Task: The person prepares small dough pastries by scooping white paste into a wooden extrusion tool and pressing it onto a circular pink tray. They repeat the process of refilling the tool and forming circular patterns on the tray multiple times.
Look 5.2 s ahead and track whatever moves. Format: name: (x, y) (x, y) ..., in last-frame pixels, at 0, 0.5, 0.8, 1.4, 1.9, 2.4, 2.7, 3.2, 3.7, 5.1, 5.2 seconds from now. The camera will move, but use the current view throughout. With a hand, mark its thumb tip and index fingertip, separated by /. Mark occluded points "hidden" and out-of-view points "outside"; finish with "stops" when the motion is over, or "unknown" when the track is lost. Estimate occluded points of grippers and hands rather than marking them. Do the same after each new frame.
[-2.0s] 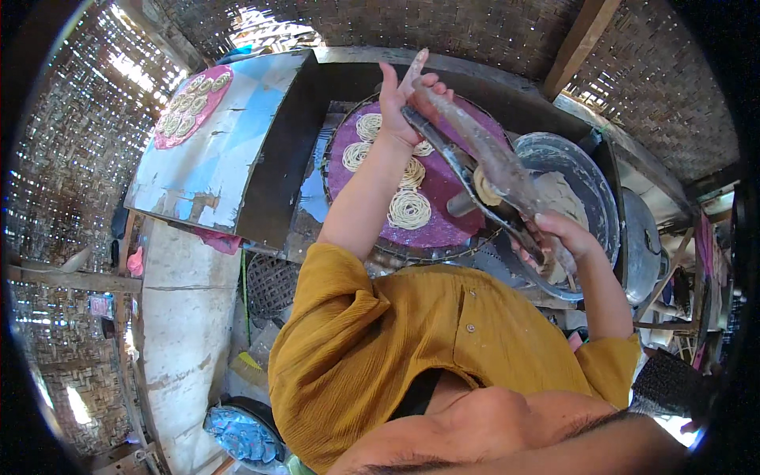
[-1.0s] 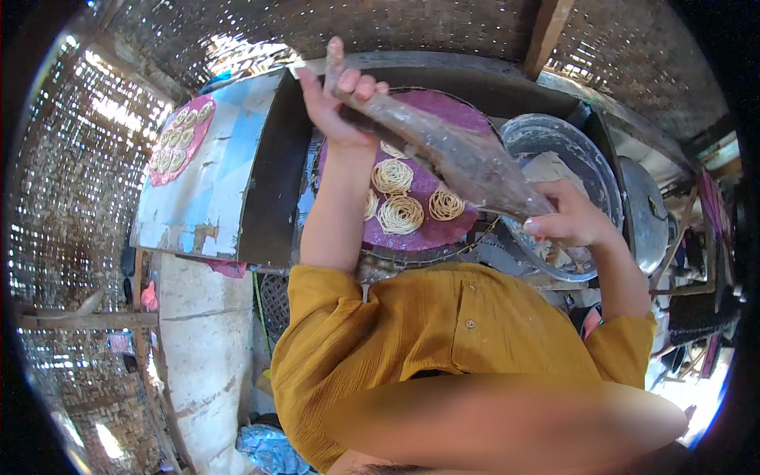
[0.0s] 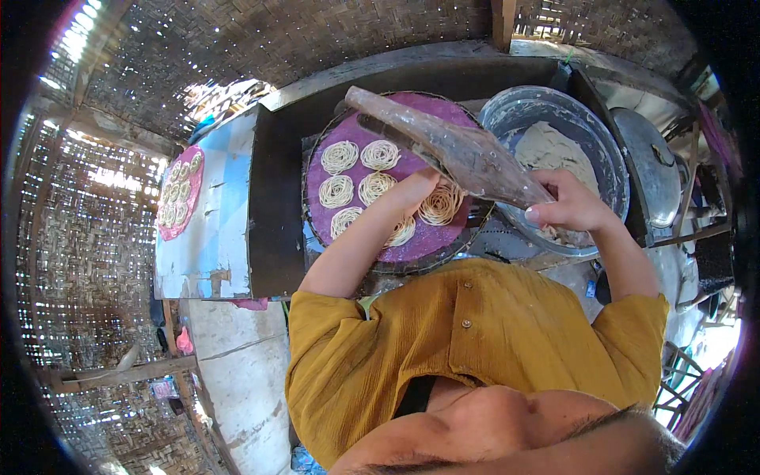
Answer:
wooden press plunger with handles: (468, 157) (461, 131) (425, 123) (404, 120) (389, 119) (421, 133) (423, 125) (443, 101) (411, 105) (346, 188) (441, 164)
metal press barrel with dark handles: (442, 169) (448, 158) (420, 153) (400, 148) (381, 142) (399, 151) (398, 139) (414, 105) (388, 115) (359, 217) (419, 174)
left hand: (451, 161)/(465, 167) (356, 111)/(395, 99) (281, 90)/(321, 57) (260, 105)/(287, 68) (241, 108)/(265, 69) (293, 101)/(326, 71) (427, 129)/(433, 126) (414, 134)/(421, 136) (416, 148)/(397, 110) (378, 177)/(379, 147) (429, 163)/(424, 149)
right hand: (530, 217)/(517, 192) (527, 188)/(512, 184) (482, 136)/(486, 175) (458, 134)/(475, 155) (453, 139)/(453, 133) (484, 158)/(494, 167) (484, 158)/(494, 164) (492, 140)/(498, 147) (465, 143)/(462, 154) (491, 227)/(490, 230) (500, 168)/(492, 144)

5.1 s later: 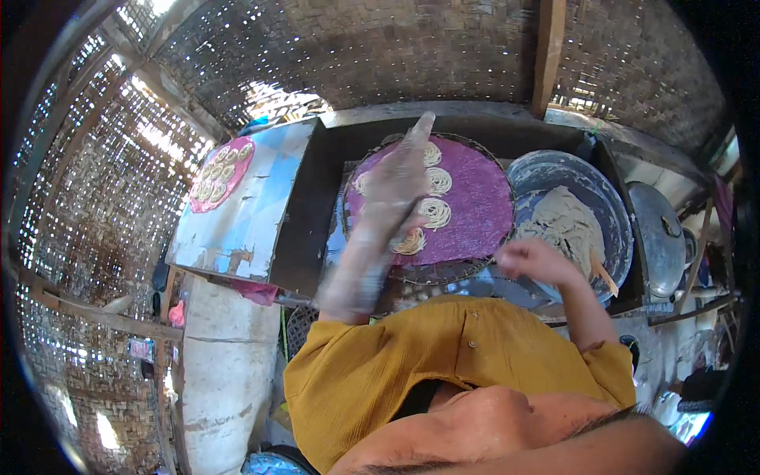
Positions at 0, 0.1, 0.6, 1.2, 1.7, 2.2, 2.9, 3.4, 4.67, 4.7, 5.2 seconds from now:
wooden press plunger with handles: (389, 196) (470, 196) (594, 206) (624, 212) (566, 175) (488, 210) (477, 232) (489, 228) (534, 240) (531, 237) (541, 239)
metal press barrel with dark handles: (394, 223) (451, 200) (549, 212) (508, 166) (470, 152) (384, 172) (382, 193) (410, 181) (540, 178) (533, 171) (549, 191)
thin metal dough knife: hidden hidden hidden hidden hidden (574, 236) (553, 239) (552, 248) (651, 199) (655, 191) (628, 203)
left hand: (419, 192)/(423, 171) (462, 192)/(459, 181) (529, 221)/(532, 205) (522, 173)/(534, 141) (507, 165)/(507, 136) (417, 184)/(409, 166) (407, 211)/(404, 190) (438, 209)/(439, 183) (550, 190)/(547, 174) (547, 184)/(544, 172) (558, 200)/(550, 182)
right hand: (503, 260)/(501, 266) (518, 206)/(515, 189) (588, 199)/(606, 151) (661, 230)/(670, 231) (609, 209)/(610, 200) (578, 263)/(579, 260) (546, 256)/(548, 254) (557, 258)/(551, 258) (643, 208)/(644, 197) (659, 206)/(663, 193) (605, 209)/(608, 199)

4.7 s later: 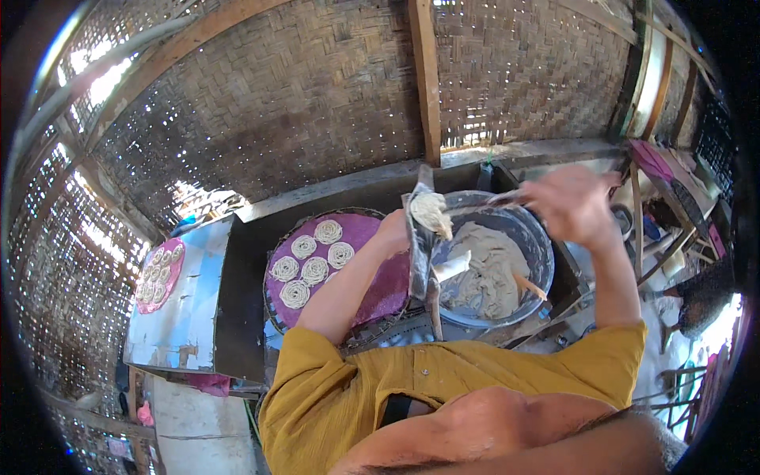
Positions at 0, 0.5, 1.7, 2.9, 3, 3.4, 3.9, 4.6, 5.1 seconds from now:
wooden press plunger with handles: (437, 280) (447, 279) (444, 263) (464, 280) (456, 275) (409, 249) (433, 240) (395, 252) (385, 260)
metal press barrel with dark handles: (422, 221) (442, 233) (403, 205) (437, 214) (427, 225) (323, 209) (338, 270) (367, 270) (375, 277)
thin metal dough knife: (499, 199) (485, 221) (495, 195) (478, 225) (469, 240) hidden hidden hidden hidden
left hand: (437, 228)/(434, 217) (451, 238)/(443, 225) (420, 215)/(423, 195) (433, 220)/(439, 214) (422, 215)/(432, 213) (353, 222)/(353, 199) (362, 283)/(367, 243) (375, 292)/(366, 263) (389, 294)/(380, 263)
right hand: (538, 205)/(536, 191) (489, 231)/(486, 222) (515, 220)/(515, 216) (490, 236)/(497, 224) (484, 252)/(489, 239) (515, 259)/(520, 235) (460, 256)/(422, 232) (403, 295)/(388, 226) (391, 307)/(391, 233)

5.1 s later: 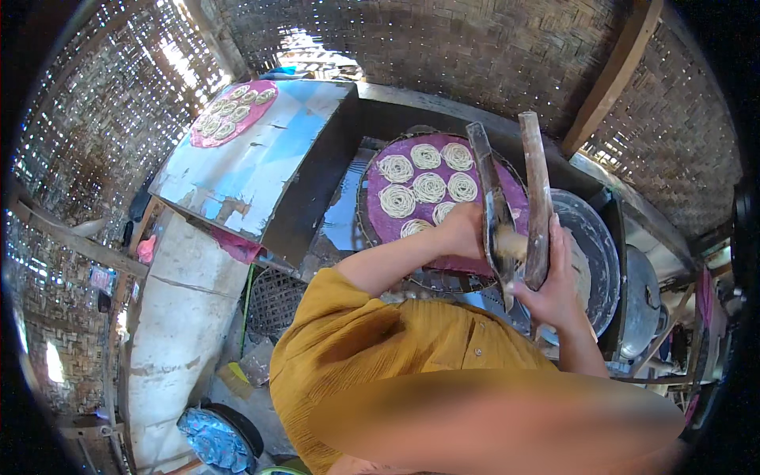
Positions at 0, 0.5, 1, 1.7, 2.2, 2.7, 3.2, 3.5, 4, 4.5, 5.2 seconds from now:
wooden press plunger with handles: (537, 235) (573, 230) (539, 218) (524, 218) (527, 222) (536, 241) (546, 230) (565, 224) (587, 215) (546, 222) (513, 201)
metal press barrel with dark handles: (496, 235) (501, 265) (506, 230) (503, 228) (500, 223) (509, 240) (521, 227) (539, 220) (560, 209) (521, 227) (492, 217)
left hand: (501, 260)/(507, 224) (470, 175)/(535, 66) (452, 111)/(475, 110) (424, 104)/(448, 120) (412, 101)/(436, 116) (503, 185)/(515, 204) (496, 230)/(500, 231) (466, 252)/(476, 215) (379, 256)/(346, 229) (390, 143)/(369, 117) (408, 102)/(450, 97)
right hand: (514, 281)/(558, 215) (592, 312)/(520, 293) (577, 267)/(534, 259) (570, 293)/(541, 280) (560, 298)/(545, 274) (565, 312)/(555, 287) (564, 302)/(554, 276) (576, 292)/(560, 274) (592, 273)/(570, 254) (567, 291)/(547, 272) (540, 243)/(525, 268)

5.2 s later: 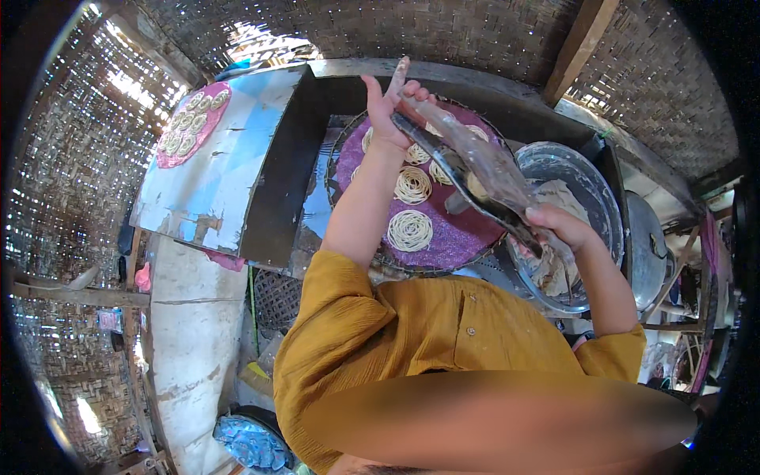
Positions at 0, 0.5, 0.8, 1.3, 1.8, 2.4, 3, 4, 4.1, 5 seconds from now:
wooden press plunger with handles: (494, 169) (483, 173) (496, 180) (498, 198) (497, 192) (534, 164) (509, 155) (510, 154) (516, 164) (543, 161)
metal press barrel with dark handles: (473, 190) (462, 192) (470, 190) (472, 206) (469, 193) (509, 176) (495, 173) (487, 161) (491, 170) (522, 152)
left hand: (359, 77)/(406, 61) (325, 73)/(373, 48) (340, 78)/(389, 59) (352, 87)/(400, 75) (468, 176)/(475, 185) (443, 101)/(460, 99) (407, 65)/(443, 55) (388, 52)/(431, 40) (398, 61)/(441, 51) (500, 154)/(498, 161)
right hand: (530, 214)/(517, 239) (530, 230)/(524, 226) (545, 242)/(532, 223) (538, 257)/(527, 240) (540, 255)/(526, 231) (562, 230)/(546, 220) (540, 186)/(536, 211) (542, 196)/(538, 193) (547, 205)/(542, 202) (555, 211)/(551, 215)

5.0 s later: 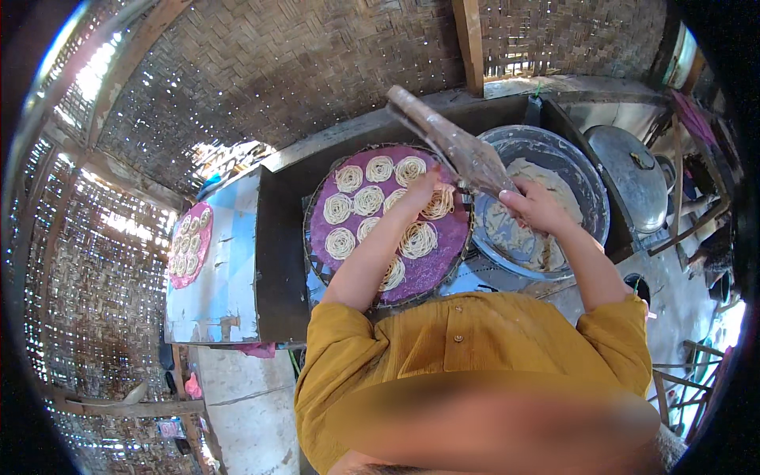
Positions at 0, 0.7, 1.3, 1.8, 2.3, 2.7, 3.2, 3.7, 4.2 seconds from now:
wooden press plunger with handles: (470, 157) (528, 301) (468, 289) (476, 283) hidden hidden hidden hidden hidden
metal press barrel with dark handles: (446, 160) (514, 310) (459, 298) (471, 294) hidden hidden hidden hidden hidden
left hand: (440, 169)/(446, 175) (312, 204)/(292, 196) (307, 223)/(293, 215) (309, 215)/(308, 199) (329, 216)/(336, 197) (331, 221)/(340, 202) (328, 220)/(336, 200) (331, 222)/(340, 202) (324, 207)/(334, 182)
right hand: (501, 194)/(506, 199) (571, 333)/(562, 301) (505, 309)/(496, 286) (475, 227)/(479, 216) (477, 210)/(489, 210) (480, 219)/(496, 219) (480, 215)/(496, 217) (489, 211)/(499, 213) (478, 201)/(479, 186)

